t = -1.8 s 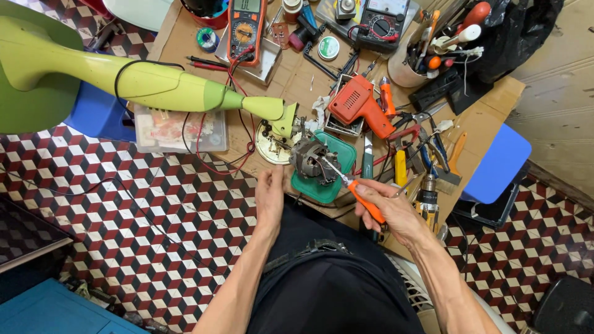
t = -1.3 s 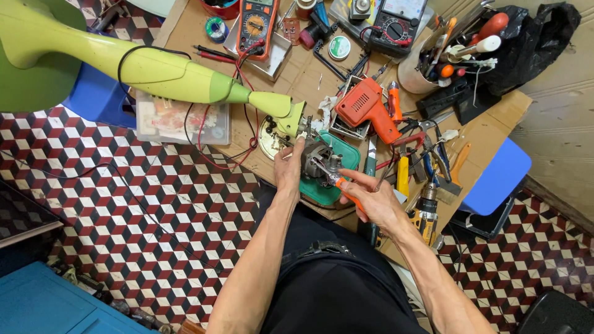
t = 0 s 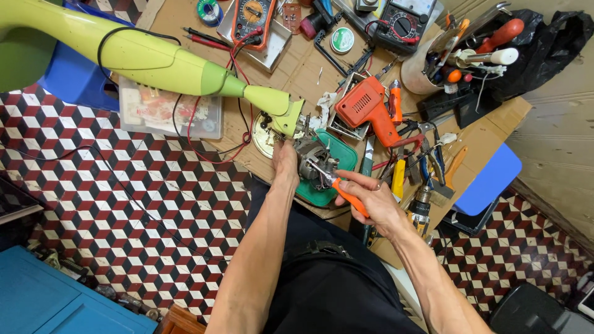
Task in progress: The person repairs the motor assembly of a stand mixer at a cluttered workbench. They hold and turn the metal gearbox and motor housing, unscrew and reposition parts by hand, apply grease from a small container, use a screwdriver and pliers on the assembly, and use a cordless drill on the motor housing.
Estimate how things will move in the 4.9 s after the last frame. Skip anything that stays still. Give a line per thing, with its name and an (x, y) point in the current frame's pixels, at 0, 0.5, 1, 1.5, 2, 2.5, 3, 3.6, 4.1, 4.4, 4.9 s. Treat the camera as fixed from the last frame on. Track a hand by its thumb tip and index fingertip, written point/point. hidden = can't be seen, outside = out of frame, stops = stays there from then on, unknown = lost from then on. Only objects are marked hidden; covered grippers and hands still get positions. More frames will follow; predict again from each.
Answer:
orange-handled screwdriver with crossbar: (343, 189) (338, 185) (330, 180) (328, 175) (326, 177) (326, 173) (328, 169) (327, 166) (330, 167) (328, 165) (336, 155)
grey metal motor assembly: (313, 161) (313, 163) (314, 161) (315, 160) (319, 161) (318, 157) (322, 158) (322, 158) (320, 159) (325, 160) (324, 150)
left hand: (290, 139)/(289, 137) (290, 142)/(293, 142) (289, 136)/(292, 138) (290, 138)/(293, 143) (289, 146)/(296, 151) (287, 137)/(297, 141) (289, 142)/(295, 147) stops
right hand: (344, 184)/(336, 173) (340, 173)/(335, 185) (331, 170)/(331, 187) (328, 167)/(332, 186) (326, 169)/(330, 191) (328, 163)/(325, 177) (324, 162)/(322, 173) (319, 159)/(335, 177) (324, 171)/(331, 172) (328, 170)/(331, 156) (336, 166)/(333, 142)

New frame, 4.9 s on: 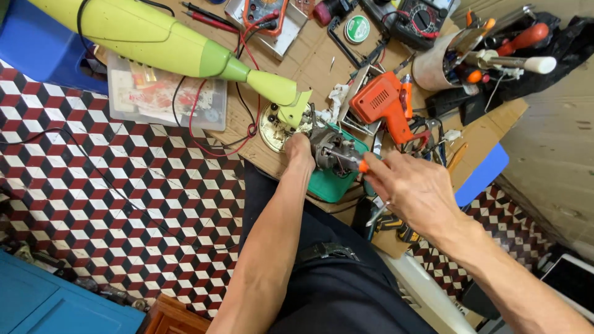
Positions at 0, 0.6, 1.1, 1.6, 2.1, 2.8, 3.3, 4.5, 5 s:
orange-handled screwdriver with crossbar: (368, 168) (361, 197) (361, 197) (357, 197) (357, 197) (349, 202) (352, 201) (386, 161) (372, 148)
grey metal motor assembly: (333, 151) (326, 148) (328, 151) (327, 153) (326, 154) (320, 157) (320, 157) (310, 156) (310, 159)
left hand: (294, 146)/(303, 148) (287, 160)/(295, 159) (291, 145)/(299, 143) (293, 140)/(301, 135) (294, 138)/(301, 133) (289, 134)/(293, 132) (288, 133)/(293, 132) (286, 130)/(294, 128) (287, 128)/(294, 130)
right hand: (367, 179)/(364, 155) (360, 203)/(363, 192) (361, 202)/(362, 190) (356, 203)/(359, 192) (357, 200)/(358, 190) (348, 196)/(343, 205) (351, 193)/(343, 199) (387, 162)/(386, 153) (376, 147)/(368, 142)

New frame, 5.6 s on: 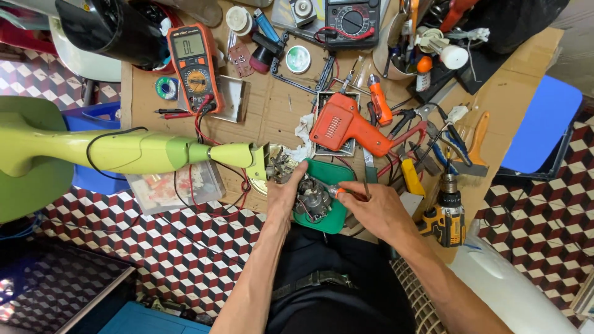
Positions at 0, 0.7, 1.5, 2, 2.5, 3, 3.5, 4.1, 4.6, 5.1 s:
orange-handled screwdriver with crossbar: (342, 193) (346, 192) (343, 192) (341, 200) (340, 196) (337, 197) (339, 192) (357, 215) (355, 224) (344, 221)
grey metal motor assembly: (311, 199) (310, 196) (308, 198) (311, 201) (315, 202) (312, 201) (310, 203) (301, 199) (298, 198) (295, 197)
left hand: (303, 167)/(286, 170) (303, 168)/(293, 168) (297, 172)/(275, 173) (300, 165)/(295, 179) (299, 174)/(299, 184) (296, 174)/(299, 182) (293, 174)/(296, 178) (284, 171)/(290, 176) (288, 172)/(298, 171) (286, 174)/(298, 171)
right hand: (340, 195)/(342, 187) (347, 192)/(346, 184) (345, 193)/(344, 187) (339, 189)/(334, 192) (335, 190)/(335, 187) (332, 193)/(332, 191) (341, 209)/(329, 183) (360, 218)/(355, 207) (361, 223)/(351, 212) (347, 221)/(339, 211)

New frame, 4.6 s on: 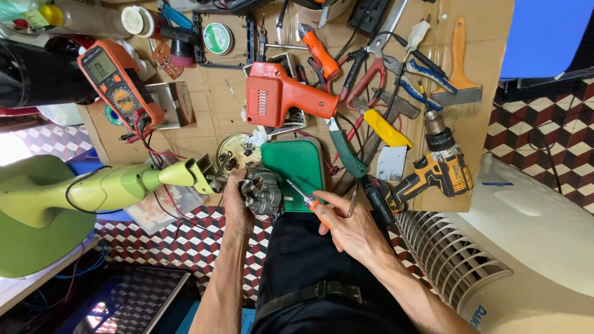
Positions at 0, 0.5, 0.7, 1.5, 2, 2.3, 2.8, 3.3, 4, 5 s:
orange-handled screwdriver with crossbar: (316, 208) (306, 207) (307, 206) (310, 214) (309, 220) (304, 218) (308, 220) (322, 206) (313, 225) (320, 218)
grey metal motor assembly: (262, 192) (258, 193) (260, 195) (273, 197) (267, 203) (268, 201) (268, 201) (260, 201) (272, 200) (282, 193)
left hand: (240, 170)/(258, 165) (238, 173)/(257, 165) (238, 173)/(257, 165) (247, 177)/(262, 168) (238, 185)/(253, 176) (241, 180)/(258, 173) (243, 178)/(258, 173) (234, 179)/(256, 173) (243, 184)/(255, 176) (250, 181)/(258, 191)
right hand: (317, 207)/(315, 195) (305, 207)/(304, 196) (306, 209)/(304, 197) (309, 201)/(303, 197) (308, 212)/(304, 201) (303, 210)/(298, 201) (311, 211)/(304, 209) (323, 202)/(323, 193) (309, 223)/(311, 207) (318, 218)/(319, 201)

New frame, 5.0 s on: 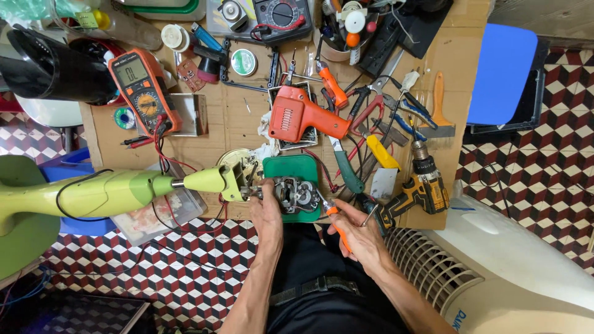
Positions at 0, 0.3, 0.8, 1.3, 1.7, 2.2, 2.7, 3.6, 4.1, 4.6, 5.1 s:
orange-handled screwdriver with crossbar: (335, 217) (338, 221) (335, 226) (328, 222) (328, 223) (329, 220) (329, 215) (334, 208) (318, 215) (318, 217) (316, 208)
grey metal motor assembly: (294, 196) (292, 197) (289, 202) (288, 201) (284, 200) (288, 200) (291, 201) (287, 199) (279, 204) stops
left hand: (267, 182)/(270, 194) (263, 187)/(268, 177) (266, 171)/(267, 166) (264, 169)/(268, 165) (250, 169)/(263, 165) (260, 173)/(269, 163) (261, 174)/(268, 167) (257, 172)/(269, 164) (254, 174)/(274, 173) stops
right hand: (335, 217)/(332, 203) (340, 221)/(337, 205) (334, 226)/(331, 213) (329, 222)/(325, 206) (329, 220)/(325, 206) (334, 214)/(323, 205) (329, 207)/(322, 200) (334, 200)/(323, 196) (314, 208)/(310, 201) stops

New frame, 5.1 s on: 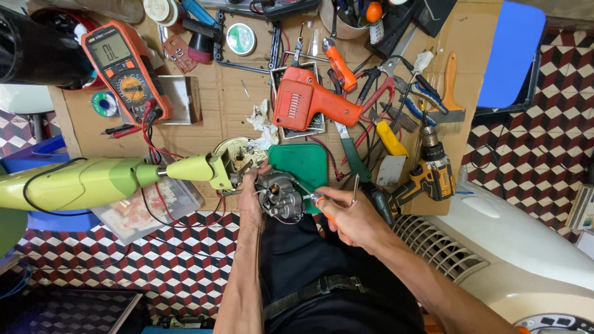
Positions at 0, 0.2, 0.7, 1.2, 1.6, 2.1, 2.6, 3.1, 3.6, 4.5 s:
orange-handled screwdriver with crossbar: (322, 204) (319, 212) (322, 204) (317, 189) (361, 187) (353, 144) (350, 140) stops
grey metal motor assembly: (279, 196) (279, 196) (281, 194) (274, 194) (275, 194) (273, 178) (274, 168) (271, 161) (269, 170) (273, 166)
yellow and black cordless drill: (429, 175) (429, 175) (429, 175) (429, 175) (429, 175) (429, 175) (421, 165) (427, 172) (458, 201) (468, 266)
left hand: (252, 169)/(270, 167) (252, 169)/(271, 166) (251, 170)/(269, 166) (245, 169)/(264, 164) (244, 167)/(267, 167) (228, 191)/(245, 174) (251, 186)/(261, 179) (258, 190)/(247, 190) (232, 195)/(222, 160) (285, 193)/(245, 160)
right hand: (320, 204)/(315, 193) (316, 206)/(310, 198) (316, 207)/(314, 192) (328, 204)/(304, 184) (361, 203)/(337, 180) (371, 166)/(362, 133) (427, 177)/(431, 179) (408, 164)/(407, 169) (430, 207)/(444, 207) (427, 266)/(448, 236)

